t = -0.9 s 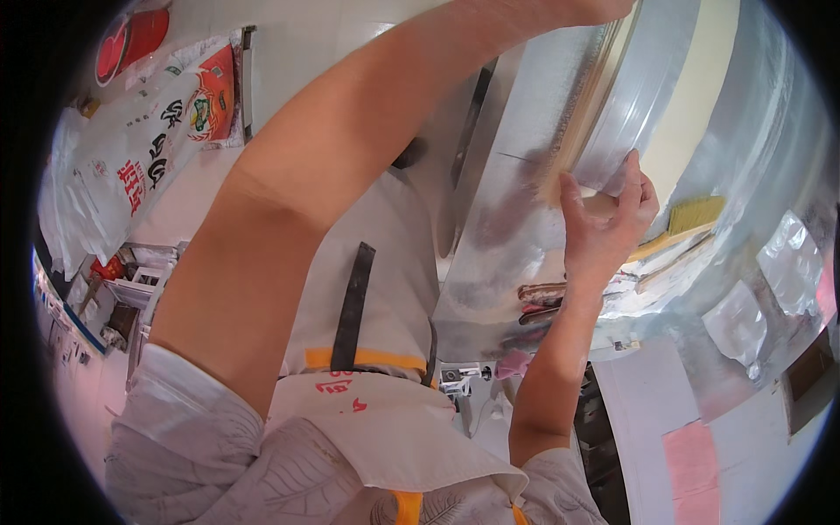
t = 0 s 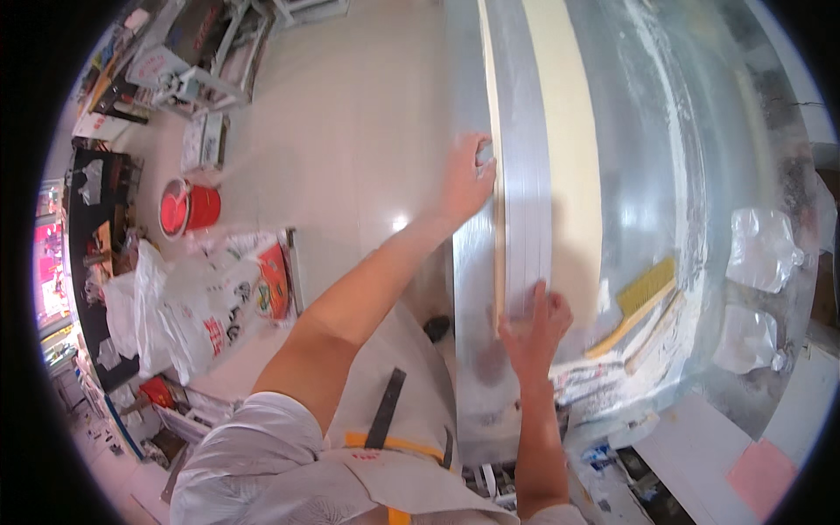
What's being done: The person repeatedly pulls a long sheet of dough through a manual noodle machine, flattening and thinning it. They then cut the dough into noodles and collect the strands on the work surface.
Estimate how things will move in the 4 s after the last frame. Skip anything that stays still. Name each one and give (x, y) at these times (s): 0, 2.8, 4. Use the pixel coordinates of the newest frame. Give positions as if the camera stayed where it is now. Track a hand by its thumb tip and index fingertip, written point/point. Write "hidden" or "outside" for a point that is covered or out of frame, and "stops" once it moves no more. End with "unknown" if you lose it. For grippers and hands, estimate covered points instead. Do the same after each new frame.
long metal straightedge: (524, 157) (459, 202) (459, 157)
wooden-handled cleaver: (577, 381) (577, 381) (625, 415)
left hand: (494, 162)/(487, 140) (502, 58)/(483, 28) (497, 56)/(479, 26)
right hand: (507, 321)/(542, 284) (538, 410)/(553, 410) (602, 447)/(591, 439)

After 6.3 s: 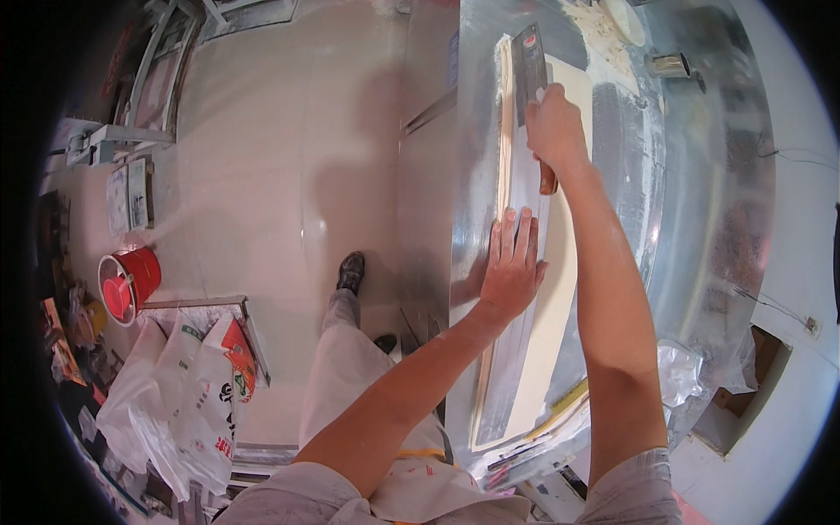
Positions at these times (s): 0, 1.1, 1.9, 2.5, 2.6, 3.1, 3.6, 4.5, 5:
long metal straightedge: (524, 201) (530, 236) (519, 315) (521, 260) (516, 254) (508, 364) (509, 372) (519, 352) (513, 366)
wooden-handled cleaver: (532, 79) (524, 90) (522, 156) (527, 158) (521, 161) (521, 231) (520, 248) (513, 302) (511, 308)
left hand: (545, 263)/(531, 221) (543, 262)/(529, 219) (538, 260)/(529, 225) (526, 320)/(520, 284) (524, 318)/(518, 282) (521, 319)/(520, 286) (519, 328)/(515, 296) (514, 358)/(511, 330) (506, 382)/(504, 359)
right hand: (532, 100)/(542, 103) (527, 116)/(537, 119) (523, 201)/(542, 194) (533, 209)/(532, 220) (527, 218)/(529, 230) (526, 275)/(538, 265) (524, 298)/(533, 285) (517, 355)/(527, 341) (514, 363)/(525, 346)

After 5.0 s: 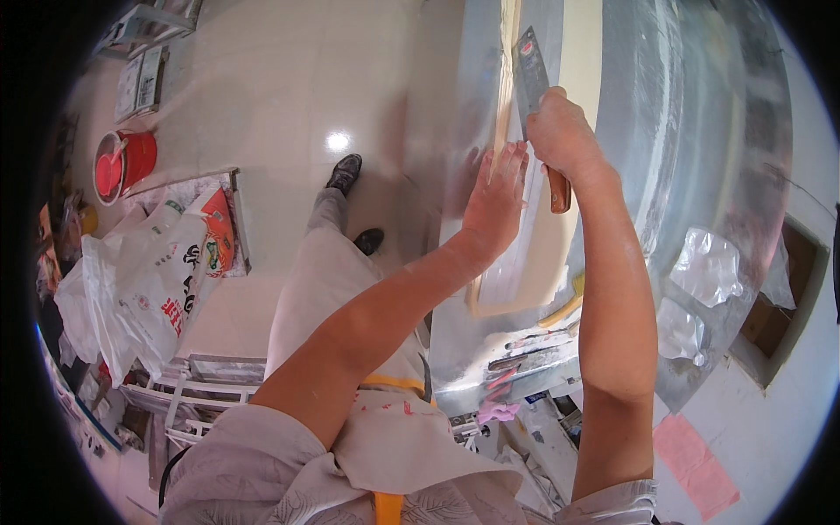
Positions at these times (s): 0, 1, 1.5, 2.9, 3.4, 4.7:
long metal straightedge: (533, 171) (544, 87) (543, 90) (532, 147) (523, 152) (515, 184)
wooden-handled cleaver: (530, 83) (528, 123) (528, 126) (510, 198) (499, 240) (483, 279)
left hand: (524, 200)/(523, 160) (480, 174)/(487, 146) (535, 55)/(533, 43) (508, 117)/(508, 88) (512, 117)/(510, 77) (510, 144)/(503, 104)
right hand: (537, 128)/(550, 118) (532, 171)/(541, 170) (531, 175)/(540, 169) (503, 249)/(515, 243) (488, 290)/(501, 285) (469, 327)/(481, 321)

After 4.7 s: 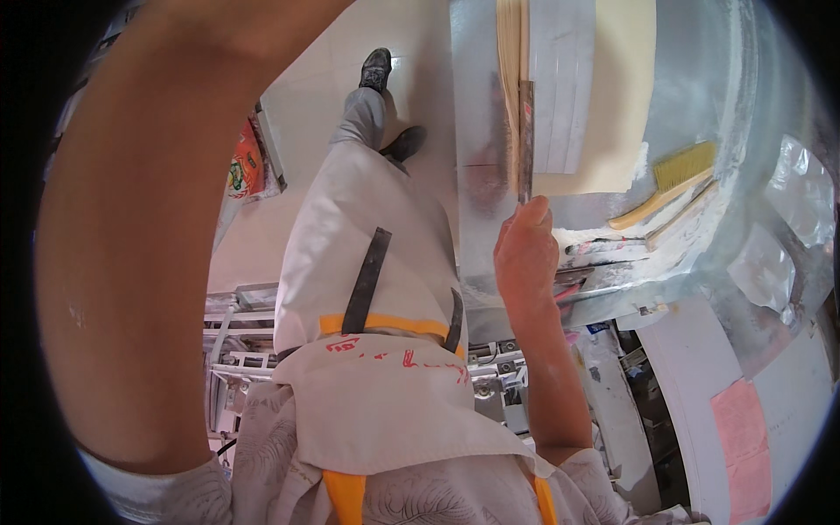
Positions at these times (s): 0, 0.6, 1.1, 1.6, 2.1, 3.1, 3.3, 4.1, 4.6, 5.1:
long metal straightedge: (562, 33) (565, 29) (560, 46) (567, 57) (556, 45) outside stops
wooden-handled cleaver: (526, 147) (529, 146) (566, 197) (526, 175) (541, 198) (616, 262) stops
bunch of cut dough strips: (509, 46) (509, 46) (509, 46) (509, 46) (509, 46) (509, 46) outside hidden hidden hidden
left hand: outside outside outside outside outside (392, 77)/(392, 73) (353, 48)/(355, 50) outside unknown
right hand: (511, 221)/(528, 212) (513, 213)/(525, 211) (526, 246)/(536, 250) (520, 230)/(530, 236) (509, 249)/(521, 248) (473, 170)/(502, 174) (475, 121)/(511, 135) outside outside unknown

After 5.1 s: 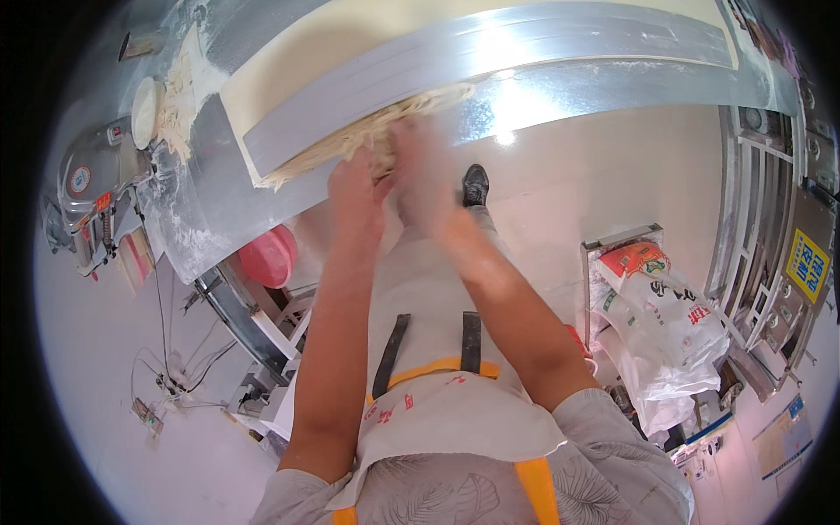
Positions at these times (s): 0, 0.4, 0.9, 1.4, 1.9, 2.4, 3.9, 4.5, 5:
long metal straightedge: (453, 50) (453, 50) (453, 50) (453, 50) (453, 50) (453, 50) (504, 13) (488, 28) (504, 47)
bunch of cut dough strips: (371, 135) (332, 158) (261, 205) (228, 204) (219, 193) (182, 153) stops
left hand: (369, 143)/(375, 142) (342, 158)/(345, 154) (255, 212)/(254, 211) (238, 210)/(242, 206) (243, 193)/(223, 196) (218, 205)/(198, 193) (520, 63)/(515, 9) (497, 72)/(497, 20) (485, 85)/(462, 29)
right hand: (402, 151)/(395, 129) (431, 115)/(441, 98) (306, 196)/(312, 176) (252, 222)/(250, 199) (235, 214)/(229, 189) (427, 260)/(429, 238) (729, 66)/(724, 61) (720, 58)/(717, 56) (725, 68)/(721, 65)

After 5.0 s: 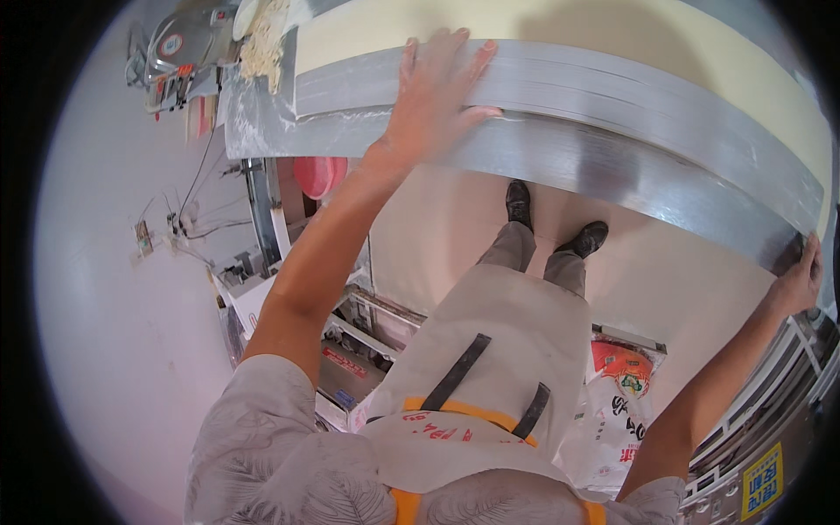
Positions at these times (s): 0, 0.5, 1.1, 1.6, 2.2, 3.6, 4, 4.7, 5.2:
long metal straightedge: (604, 92) (606, 102) (645, 98) (588, 94) (580, 98) (630, 106) (595, 99) (567, 97) (565, 95)
left hand: (500, 114)/(495, 48) (488, 108)/(495, 48) (458, 109)/(468, 58) (461, 114)/(466, 61) (495, 120)/(497, 66) (460, 112)/(474, 62) (473, 115)/(480, 63) (498, 122)/(497, 66) (495, 124)/(495, 68)
right hand: (812, 239)/(810, 234) (801, 263)/(811, 260) (807, 233)/(805, 223) (804, 228)/(806, 230) (814, 244)/(813, 238) (804, 232)/(805, 232) (807, 237)/(811, 234) (810, 244)/(810, 240) (810, 244)/(810, 238)

